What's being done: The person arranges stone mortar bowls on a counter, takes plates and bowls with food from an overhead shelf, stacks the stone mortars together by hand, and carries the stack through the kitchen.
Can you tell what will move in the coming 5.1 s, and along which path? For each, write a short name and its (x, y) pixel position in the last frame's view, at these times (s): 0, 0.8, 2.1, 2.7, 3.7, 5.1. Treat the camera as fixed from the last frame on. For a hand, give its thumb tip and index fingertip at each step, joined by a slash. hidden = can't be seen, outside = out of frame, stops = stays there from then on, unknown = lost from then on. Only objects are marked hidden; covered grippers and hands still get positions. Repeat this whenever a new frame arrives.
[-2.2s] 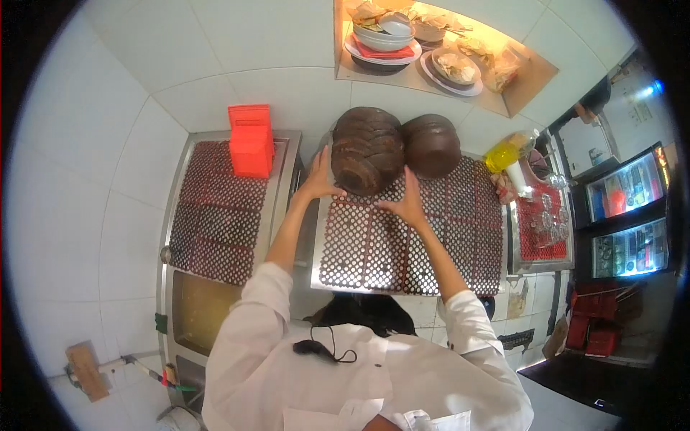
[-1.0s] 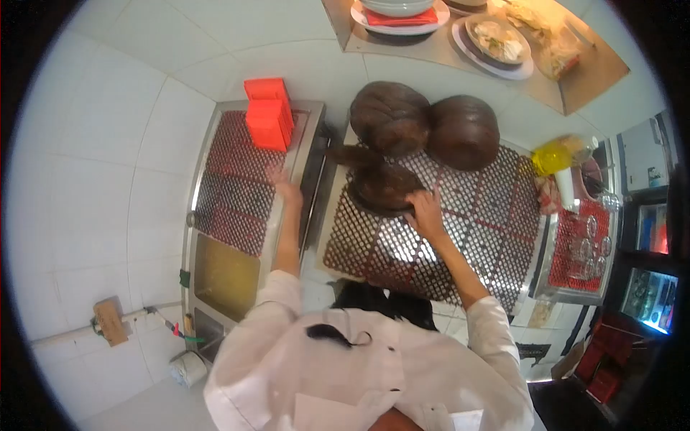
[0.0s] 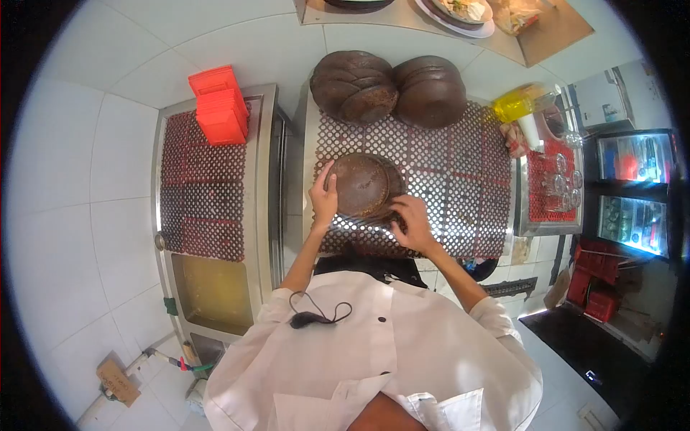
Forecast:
stack of dark brown stone plates: (377, 191) (362, 190) (350, 195) (349, 188) (353, 185) (357, 191)
stack of dark brown stone plates: (357, 93) (357, 93) (357, 93) (357, 93) (357, 93) (343, 124)
left hand: (336, 174)/(333, 163) (316, 178)/(325, 168) (323, 211)/(342, 209) (336, 205)/(317, 201) (327, 165)/(331, 154) (338, 138)/(331, 110)
right hand: (397, 220)/(396, 205) (396, 171)/(393, 158) (361, 173)/(366, 159) (366, 164)/(375, 159) (373, 162)/(382, 147) (357, 139)/(356, 117)

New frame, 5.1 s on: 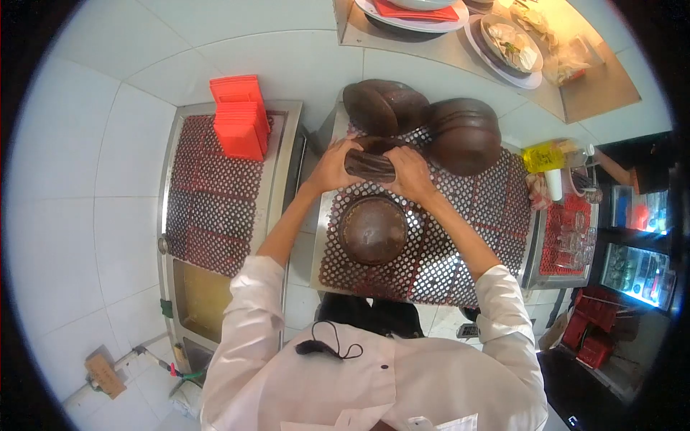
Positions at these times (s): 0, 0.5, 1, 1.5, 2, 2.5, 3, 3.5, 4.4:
stack of dark brown stone plates: (371, 163) (392, 197) (419, 196) (429, 201) (461, 211) (474, 253) (475, 260) (459, 262) (456, 269)
dark brown stone plate: (370, 110) (321, 139) (331, 154) (306, 142) (290, 170) (367, 215) (374, 234) stops
left hand: (364, 178)/(360, 148) (315, 128)/(304, 124) (331, 156)/(335, 155) (307, 145)/(305, 146) (261, 185)/(269, 168) (358, 253)/(356, 229) (380, 279)/(394, 267) (297, 255)/(331, 215) (446, 264)/(433, 238)
right hand: (384, 183)/(387, 161) (396, 235)/(401, 210) (417, 227)/(426, 203) (427, 233)/(443, 212) (460, 246)/(476, 229) (473, 285)/(489, 271) (465, 288)/(482, 278) (432, 293)/(444, 277) (484, 273)/(487, 266)

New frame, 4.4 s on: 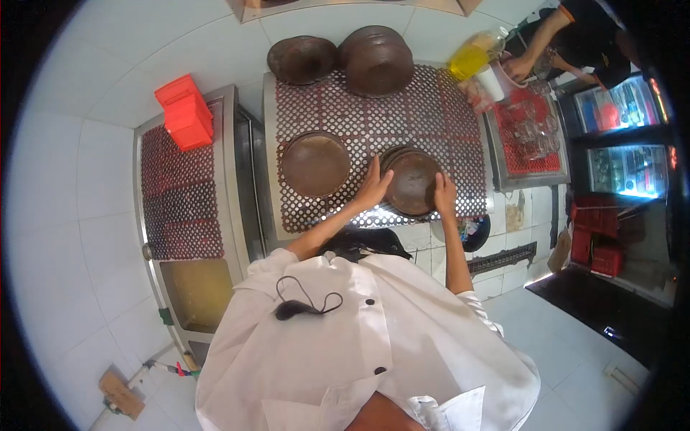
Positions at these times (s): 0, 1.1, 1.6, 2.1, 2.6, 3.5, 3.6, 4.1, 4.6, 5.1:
left hand: (391, 170)/(374, 154) (403, 160)/(384, 137) (379, 153)/(385, 144) (391, 158)/(389, 145) (388, 156)/(386, 154) (399, 165)/(394, 154) (400, 168)/(391, 154) (391, 163)/(395, 161) (397, 155)/(397, 153) (398, 179)/(380, 177)
right hand: (438, 172)/(441, 169) (446, 167)/(444, 156) (433, 157)/(430, 149) (432, 162)/(425, 159) (429, 158)/(432, 148) (444, 166)/(436, 161) (443, 167)/(435, 160) (442, 171)/(436, 162) (439, 174)/(434, 170) (435, 171)/(431, 171)

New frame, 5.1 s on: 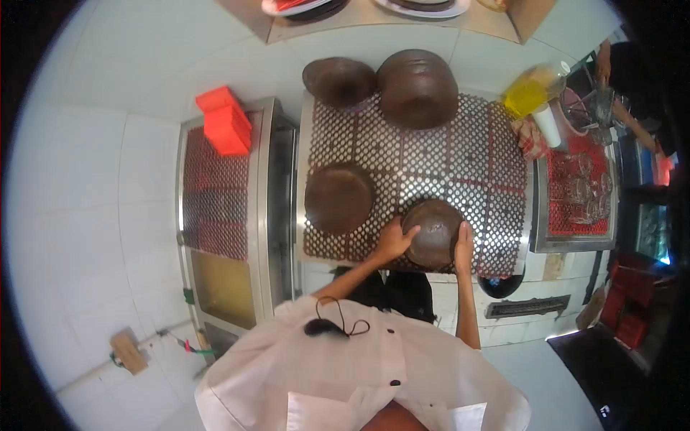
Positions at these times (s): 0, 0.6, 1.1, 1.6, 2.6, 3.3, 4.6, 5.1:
stack of dark brown stone plates: (433, 234) (335, 199) stops
white plate stack with beige bowl of leftovers: (423, 5) (423, 5) (423, 5) (423, 5) outside (485, 178) (466, 188) (466, 188)
stack of white bowls and plates with red tray: (302, 8) (302, 8) (302, 8) (302, 8) (302, 8) (302, 8) outside (307, 6)
left hand: (419, 228)/(404, 220) (292, 193)/(303, 199) (300, 208)/(291, 195) (296, 210)/(296, 192) outside (464, 180)/(461, 162) outside outside
right hand: (463, 225)/(462, 221) (361, 180)/(368, 173) (359, 175)/(367, 176) (373, 177)/(379, 168) outside (514, 193)/(515, 180) outside outside

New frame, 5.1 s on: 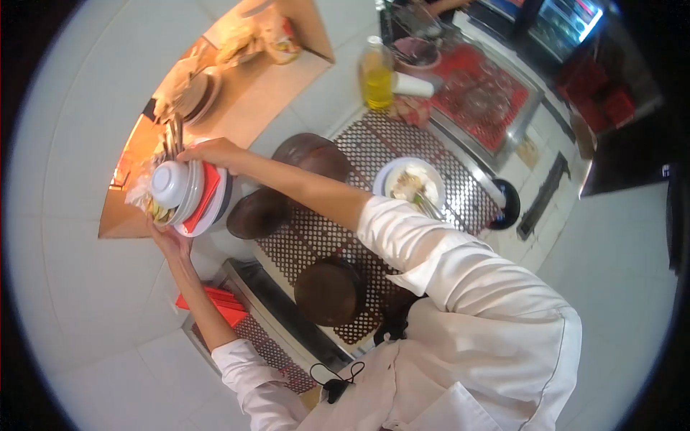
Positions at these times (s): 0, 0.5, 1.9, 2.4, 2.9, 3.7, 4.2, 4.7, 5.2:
stack of brown stone plates with tan underside: (258, 213) (258, 213) (258, 213) (258, 213) (258, 213) (258, 213) (258, 213) (254, 217) (261, 230)
stack of white bowls and plates with red tray: (187, 194) (226, 211) (489, 202) (489, 197) stops
stack of dishes with napkins and cutlery: (197, 95) (197, 95) (197, 95) (197, 95) (197, 95) (216, 130) (215, 137) stops
left hand: (149, 212)/(164, 195) (181, 237)/(189, 213) (467, 201)/(460, 195) (450, 250)/(446, 235) (270, 324)/(270, 313) (312, 345)/(305, 338) (285, 266)/(282, 257) (262, 233)/(230, 233) (268, 245)/(245, 239)
right hand: (185, 161)/(190, 160) (241, 181)/(241, 174) (512, 193)/(503, 185) (533, 185)/(520, 178) (316, 165)/(313, 155) (250, 125)/(252, 135) (321, 133)/(318, 131) (267, 214)/(255, 191) (263, 234)/(247, 217)

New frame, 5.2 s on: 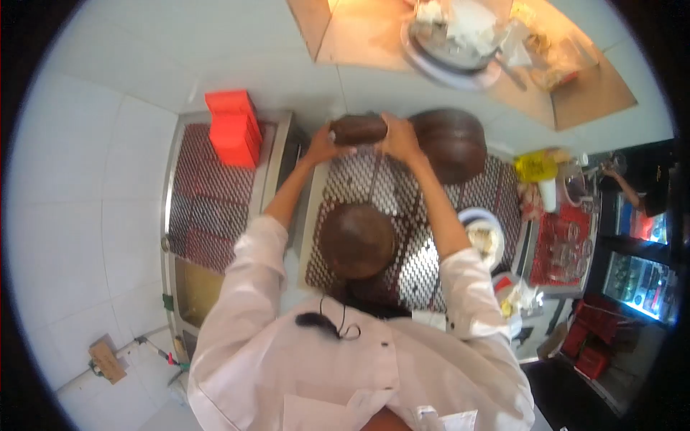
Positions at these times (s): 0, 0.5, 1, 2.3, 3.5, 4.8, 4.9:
stack of brown stone plates with tan underside: (358, 130) (370, 232) (357, 252) (357, 232) (360, 232) (366, 231) (367, 232)
left hand: (354, 149)/(340, 121) (336, 250)/(336, 231) (313, 272)/(315, 249) (333, 204)/(354, 204) (335, 221)/(339, 208) (326, 207)/(348, 203) (325, 209)/(349, 204)
right hand: (374, 143)/(381, 116) (384, 267)/(385, 255) (366, 297)/(372, 265) (389, 245)/(405, 230) (400, 218)/(385, 222) (418, 245)/(402, 226) (416, 247)/(402, 228)

